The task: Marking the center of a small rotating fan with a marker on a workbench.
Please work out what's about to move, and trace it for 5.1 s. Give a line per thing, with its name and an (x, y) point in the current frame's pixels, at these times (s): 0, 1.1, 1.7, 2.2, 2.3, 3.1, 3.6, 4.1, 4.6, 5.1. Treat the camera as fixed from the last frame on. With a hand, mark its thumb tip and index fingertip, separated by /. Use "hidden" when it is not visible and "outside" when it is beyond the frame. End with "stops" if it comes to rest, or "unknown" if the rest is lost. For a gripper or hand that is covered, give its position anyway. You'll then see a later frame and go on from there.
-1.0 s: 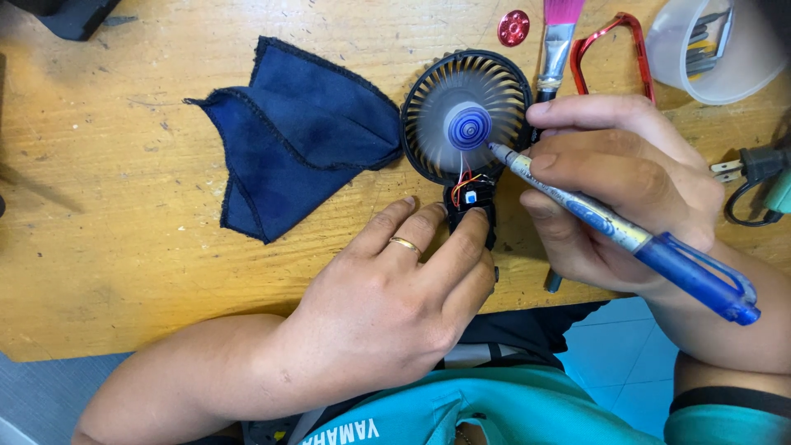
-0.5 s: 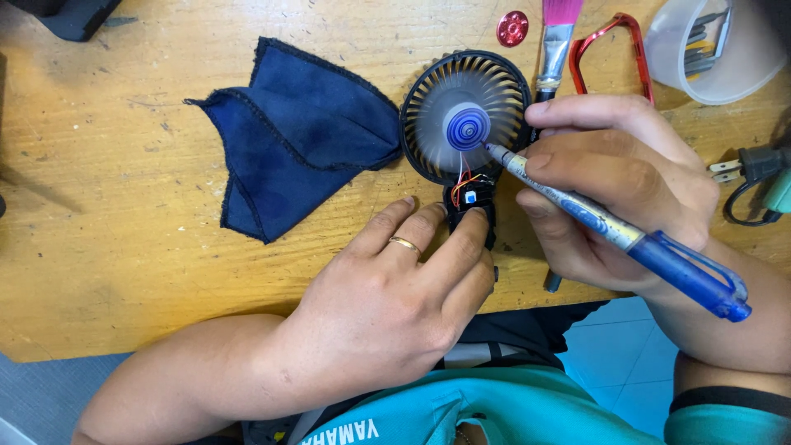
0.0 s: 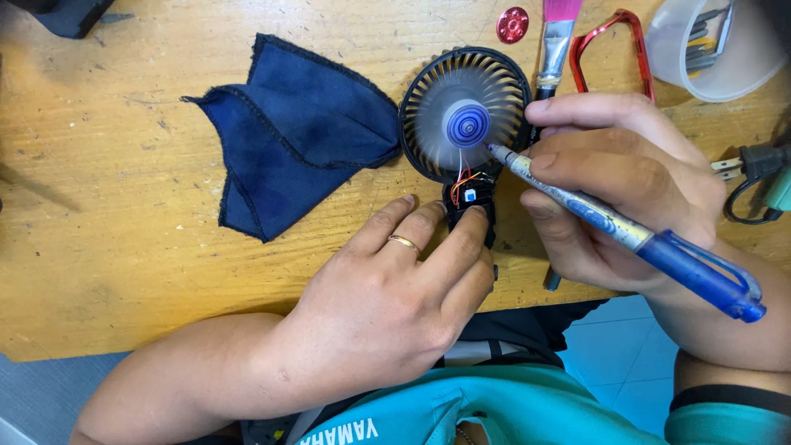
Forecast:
blue and silver marker pen: (625, 232) (622, 231) (654, 229) (667, 235) (667, 229) (670, 247) (672, 242) (664, 233) (655, 221) (655, 220)
right hand: (520, 186)/(537, 161) (518, 187)/(535, 163) (540, 184)/(579, 158) (543, 189)/(590, 160) (545, 181)/(585, 156) (556, 208)/(592, 181) (555, 204)/(596, 176) (552, 202)/(588, 171) (544, 187)/(579, 158) (537, 184)/(573, 152)

